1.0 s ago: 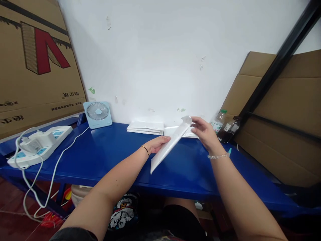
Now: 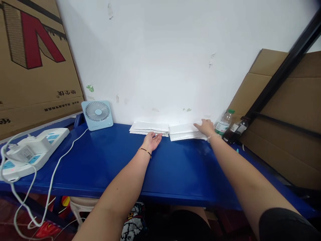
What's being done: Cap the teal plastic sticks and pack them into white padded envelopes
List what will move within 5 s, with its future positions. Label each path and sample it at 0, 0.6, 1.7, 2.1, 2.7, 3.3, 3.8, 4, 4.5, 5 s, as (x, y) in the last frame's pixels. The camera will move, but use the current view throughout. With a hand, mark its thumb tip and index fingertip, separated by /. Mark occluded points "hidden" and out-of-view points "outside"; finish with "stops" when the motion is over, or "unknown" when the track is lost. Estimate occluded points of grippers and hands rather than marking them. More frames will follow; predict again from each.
white padded envelope: (149, 127) (149, 127) (158, 132) (147, 120) (142, 128) (126, 143) stops
bunch of teal plastic sticks: hidden hidden (189, 153) (181, 151) (179, 153) (187, 160) stops
left hand: (154, 133)/(155, 133) (153, 132)/(154, 133) (151, 119)/(153, 117) (145, 106)/(149, 105) (156, 133)/(156, 117) (166, 153)/(164, 151) (167, 146)/(165, 143) (169, 150)/(167, 149) (166, 148)/(165, 150) (163, 143)/(163, 142)
right hand: (193, 123)/(199, 122) (168, 132)/(168, 131) (170, 159)/(170, 141) (170, 157)/(169, 147) (171, 158)/(167, 149) (175, 151)/(176, 151) (184, 145)/(183, 145) (180, 150)/(181, 150) (181, 150)/(181, 150) (184, 151)/(184, 151)

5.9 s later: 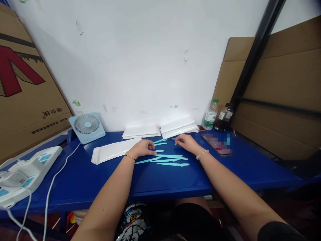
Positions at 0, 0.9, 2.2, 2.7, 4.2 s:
left hand: (156, 152)/(154, 148) (163, 154)/(163, 152) (153, 141)/(153, 144) (151, 140)/(151, 143) (156, 149)/(156, 146)

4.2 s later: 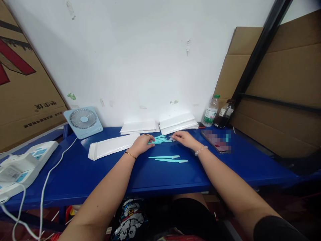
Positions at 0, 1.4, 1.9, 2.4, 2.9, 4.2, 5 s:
left hand: (155, 145)/(154, 143) (164, 156)/(162, 156) (155, 142)/(154, 145) (157, 139)/(155, 144) (157, 139)/(154, 145) (152, 145)/(153, 145) (159, 149)/(159, 149)
right hand: (172, 137)/(172, 140) (184, 162)/(182, 157) (180, 142)/(182, 144) (179, 134)/(179, 134) (179, 129)/(180, 132) (177, 143)/(176, 145) (170, 148)/(169, 149)

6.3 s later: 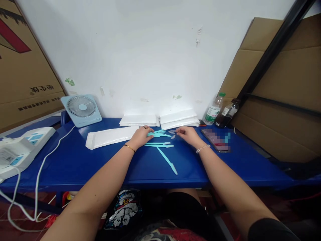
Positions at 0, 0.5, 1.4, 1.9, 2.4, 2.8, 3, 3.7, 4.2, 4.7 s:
bunch of teal plastic sticks: (160, 138) (160, 138) (160, 138) (160, 138) (160, 138) (160, 138) (160, 138) (165, 143) (163, 154) (165, 155)
left hand: (154, 137)/(154, 133) (153, 139)/(152, 140) (157, 143)/(157, 144) (152, 139)/(151, 139) (158, 141)/(157, 140) (159, 142)/(158, 140) (159, 139)/(159, 136) (165, 148)/(165, 141) (163, 158)/(156, 142) (165, 153)/(156, 141)
right hand: (177, 134)/(175, 133) (175, 140)/(174, 139) (169, 144)/(168, 142) (179, 138)/(176, 137) (173, 140)/(171, 139) (171, 142)/(169, 140) (172, 134)/(170, 133) (175, 135)/(168, 131) (174, 138)/(171, 135) (172, 141)/(171, 141)

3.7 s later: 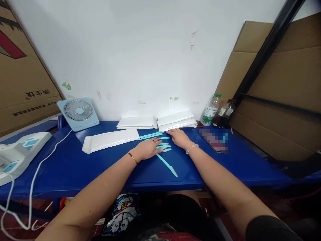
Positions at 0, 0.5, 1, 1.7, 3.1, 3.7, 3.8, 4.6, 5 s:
bunch of teal plastic sticks: (161, 145) (160, 157) (162, 157) (158, 154) stops
left hand: (163, 150)/(163, 142) (161, 160)/(154, 144) (163, 155)/(154, 143) (160, 144)/(157, 138) (159, 144)/(161, 144) (157, 141)/(154, 135) (157, 142)/(156, 137) (154, 137)/(153, 138) (155, 136)/(154, 137)
right hand: (173, 136)/(166, 132) (171, 139)/(168, 137) (170, 142)/(169, 142) (179, 134)/(174, 132) (173, 143)/(171, 141) (171, 135)/(171, 130) (173, 137)/(171, 132) (178, 138)/(178, 139) (174, 134)/(172, 133)

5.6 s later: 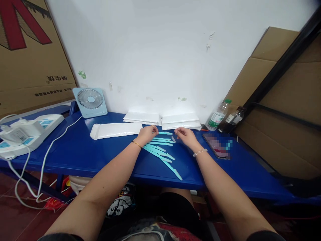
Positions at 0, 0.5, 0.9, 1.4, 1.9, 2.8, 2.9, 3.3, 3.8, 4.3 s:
bunch of teal plastic sticks: (160, 150) (160, 150) (160, 150) (160, 150) (160, 150) (162, 155) (162, 154) (176, 138) (166, 141) (168, 136)
left hand: (157, 133)/(157, 133) (158, 139)/(158, 139) (158, 139)/(158, 139) (157, 137)/(157, 138) (162, 137)/(161, 130) (163, 159)/(161, 157) (162, 160)/(161, 156) (172, 145)/(171, 143) (175, 135)/(173, 134) (175, 138)/(175, 135)
right hand: (175, 133)/(174, 133) (176, 140)/(176, 140) (178, 139)/(175, 139) (176, 138)/(173, 139) (171, 139)/(170, 136) (164, 159)/(165, 159) (165, 159)/(165, 158) (190, 127)/(182, 125) (166, 134)/(174, 114) (162, 147)/(157, 137)

